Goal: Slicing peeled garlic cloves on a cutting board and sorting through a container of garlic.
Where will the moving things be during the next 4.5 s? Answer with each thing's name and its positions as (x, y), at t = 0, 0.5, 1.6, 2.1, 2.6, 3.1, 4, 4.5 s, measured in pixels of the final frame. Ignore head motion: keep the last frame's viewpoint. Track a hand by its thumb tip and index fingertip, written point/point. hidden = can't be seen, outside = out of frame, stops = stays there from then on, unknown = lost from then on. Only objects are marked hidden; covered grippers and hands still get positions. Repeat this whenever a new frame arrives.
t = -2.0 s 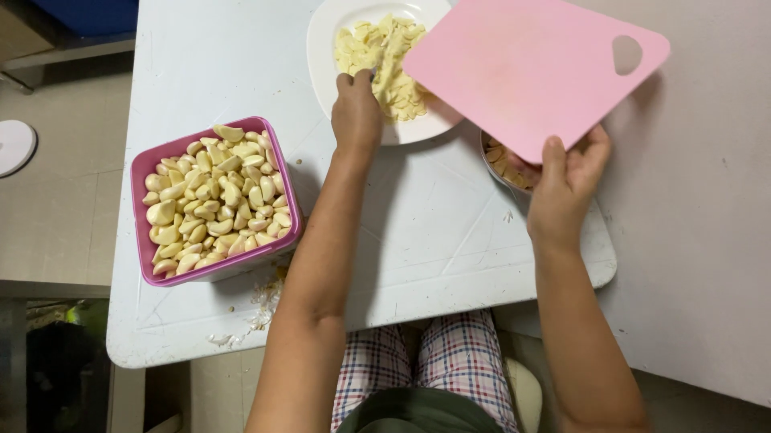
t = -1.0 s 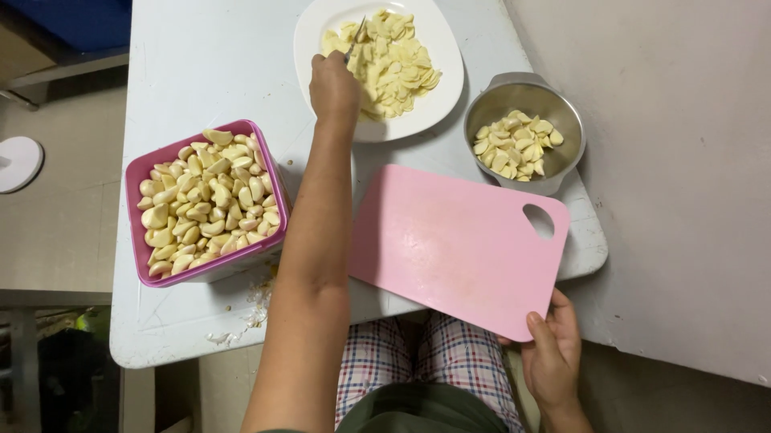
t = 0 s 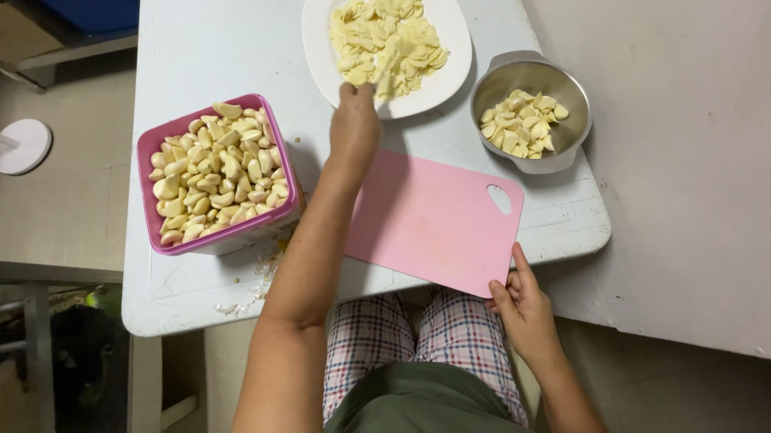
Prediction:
pink cutting board: (431, 224) (431, 221) (434, 220) (433, 215) (410, 223) stops
green-handled paring knife: (373, 82) (368, 70) (354, 79) (372, 179) (359, 234) (349, 235) stops
pile of thin garlic slices: (385, 46) (387, 46) (388, 50) (392, 63) stops
left hand: (359, 114)/(371, 86) (352, 99)/(360, 88) (341, 110)/(346, 98) (353, 210)/(353, 182) (318, 274)/(312, 269) (182, 171)/(158, 141) (183, 178)/(179, 158) (219, 194)/(189, 156)
right hand: (495, 287)/(519, 246) (495, 287)/(521, 246) (496, 287)/(521, 246) (498, 274)/(515, 240) (409, 246)/(402, 228) (235, 162)/(220, 135) (229, 185)/(213, 150) (225, 197)/(201, 149)

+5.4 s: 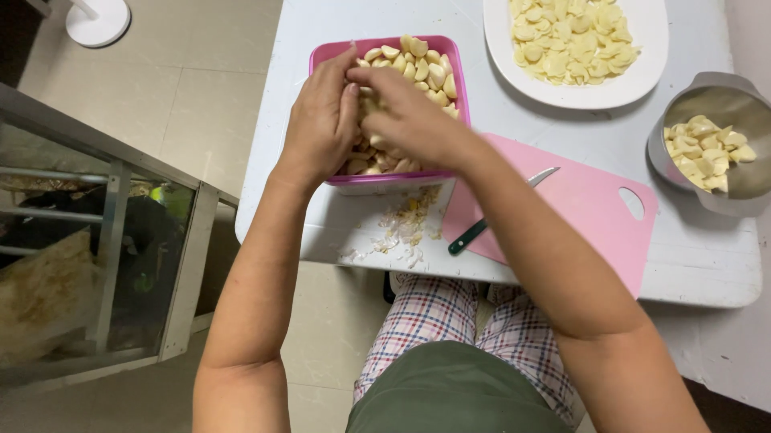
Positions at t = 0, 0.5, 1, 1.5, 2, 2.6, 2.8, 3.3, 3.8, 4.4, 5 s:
left hand: (352, 85)/(356, 50) (362, 92)/(370, 72) (364, 91)/(372, 75) (362, 90)/(370, 73) (360, 90)/(369, 74) (360, 89)/(368, 72) (359, 90)/(368, 73) (357, 89)/(365, 70) (357, 89)/(365, 71) (359, 87)/(367, 70) (372, 94)/(372, 73)
right hand: (359, 118)/(339, 86) (443, 86)/(434, 58) (409, 88)/(402, 74) (413, 110)/(408, 92) (453, 84)/(432, 77) (435, 107)/(394, 81) (448, 90)/(406, 67) (450, 126)/(446, 114) (450, 114)/(439, 93) (468, 114)/(449, 107) (452, 69)/(439, 62)

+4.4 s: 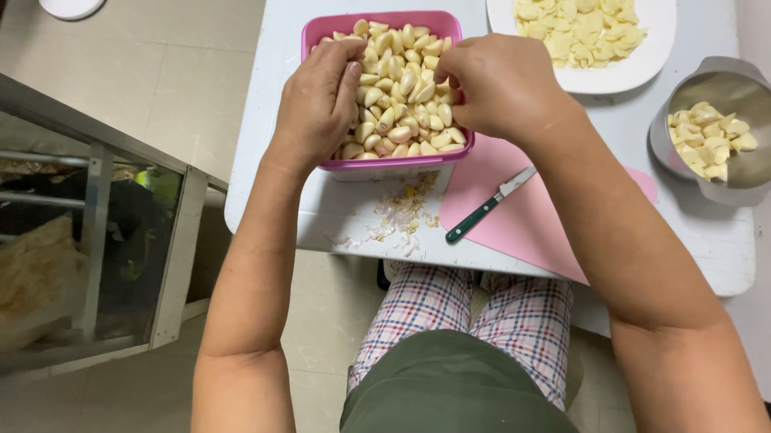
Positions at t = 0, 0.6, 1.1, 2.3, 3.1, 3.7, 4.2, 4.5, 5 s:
pink container of peeled garlic: (387, 91) (387, 91) (387, 91) (387, 91) (391, 86) (397, 77) (401, 73) (400, 41) (396, 87)
left hand: (354, 65)/(362, 46) (368, 73)/(368, 51) (369, 69)/(372, 44) (323, 48)/(323, 17) (321, 64)/(321, 46) (319, 56)/(328, 38) (317, 53)/(325, 36) (299, 21)/outside (324, 62)/(336, 56)
right hand: (468, 97)/(449, 89) (452, 48)/(439, 40) (418, 41)/(415, 34) (444, 70)/(434, 55) (468, 54)/(450, 41) (482, 48)/(460, 33) (480, 38)/(464, 25) (493, 16)/outside (469, 63)/(461, 50)

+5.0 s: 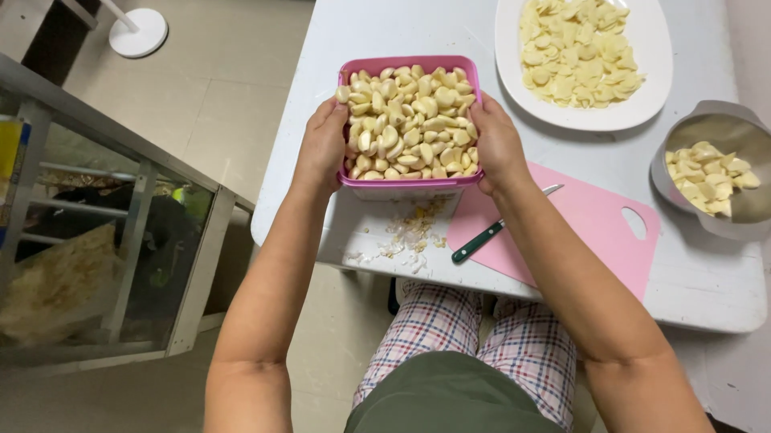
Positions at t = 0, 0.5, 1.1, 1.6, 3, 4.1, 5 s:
left hand: (348, 101)/(359, 95) (304, 110)/(305, 82) (317, 124)/(324, 111) (353, 152)/(352, 144) (424, 83)/(407, 87) (393, 74)/(404, 85) (438, 99)/(445, 91)
right hand: (475, 104)/(469, 92) (418, 112)/(412, 105) (426, 82)/(431, 89) (471, 82)/(462, 78) (500, 77)/(488, 77) (453, 97)/(449, 90) (493, 76)/(481, 75)

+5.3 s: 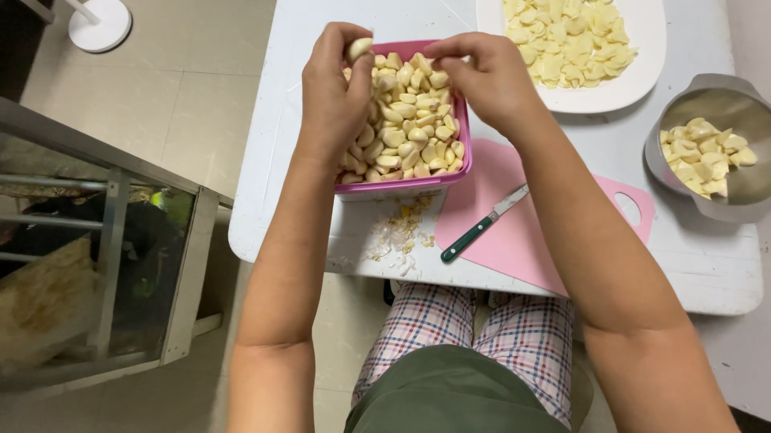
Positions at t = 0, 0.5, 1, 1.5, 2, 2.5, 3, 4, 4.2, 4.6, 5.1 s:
handful of peeled garlic cloves: hidden hidden (466, 38) (458, 47) (449, 56) (441, 65) (474, 82) hidden hidden hidden (433, 75)
peeled garlic clove: (359, 49) (342, 44) hidden hidden hidden hidden hidden hidden hidden hidden hidden
left hand: (365, 54)/(367, 42) (348, 41)/(352, 44) (351, 79)/(371, 46) (370, 93)/(401, 85) (344, 84)/(360, 46) (369, 85)/(393, 65) (317, 69)/(334, 25) (357, 80)/(392, 44) (327, 63)/(344, 19) (307, 55)/(315, 13) (304, 52)/(308, 10)
right hand: (448, 63)/(426, 57) (405, 85)/(407, 77) (436, 34)/(422, 34) (440, 62)/(415, 68) (430, 77)/(397, 66) (419, 72)/(400, 60) (433, 35)/(435, 39) (442, 72)/(429, 75) (437, 86)/(426, 71) (392, 101)/(386, 89) (406, 80)/(405, 75)

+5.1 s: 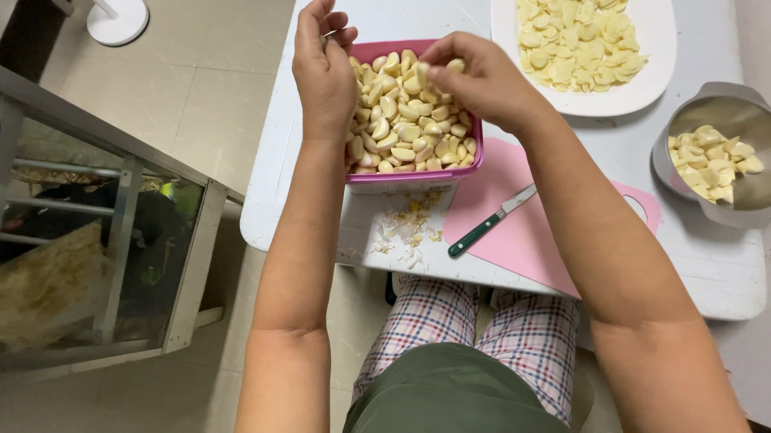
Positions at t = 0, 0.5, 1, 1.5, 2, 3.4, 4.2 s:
green-handled paring knife: (499, 215) (499, 215) (499, 215) (507, 218) (530, 251) (508, 271) (511, 272)
handful of peeled garlic cloves: (453, 69) (561, 141) (587, 188) (610, 228) stops
peeled garlic clove: hidden hidden hidden (575, 220) (568, 224) (545, 241) (543, 240)
left hand: (328, 42)/(335, 1) (410, 46)/(422, 20) (588, 220)/(605, 201) (471, 235)/(488, 213) (502, 275)/(511, 247) (461, 317)/(492, 272) (468, 311)/(497, 268)
right hand: (427, 72)/(426, 68) (564, 103)/(554, 101) (603, 208)/(601, 200) (648, 237)/(646, 216) (569, 226)/(579, 221) (552, 244)/(548, 240) (551, 242)/(547, 240)

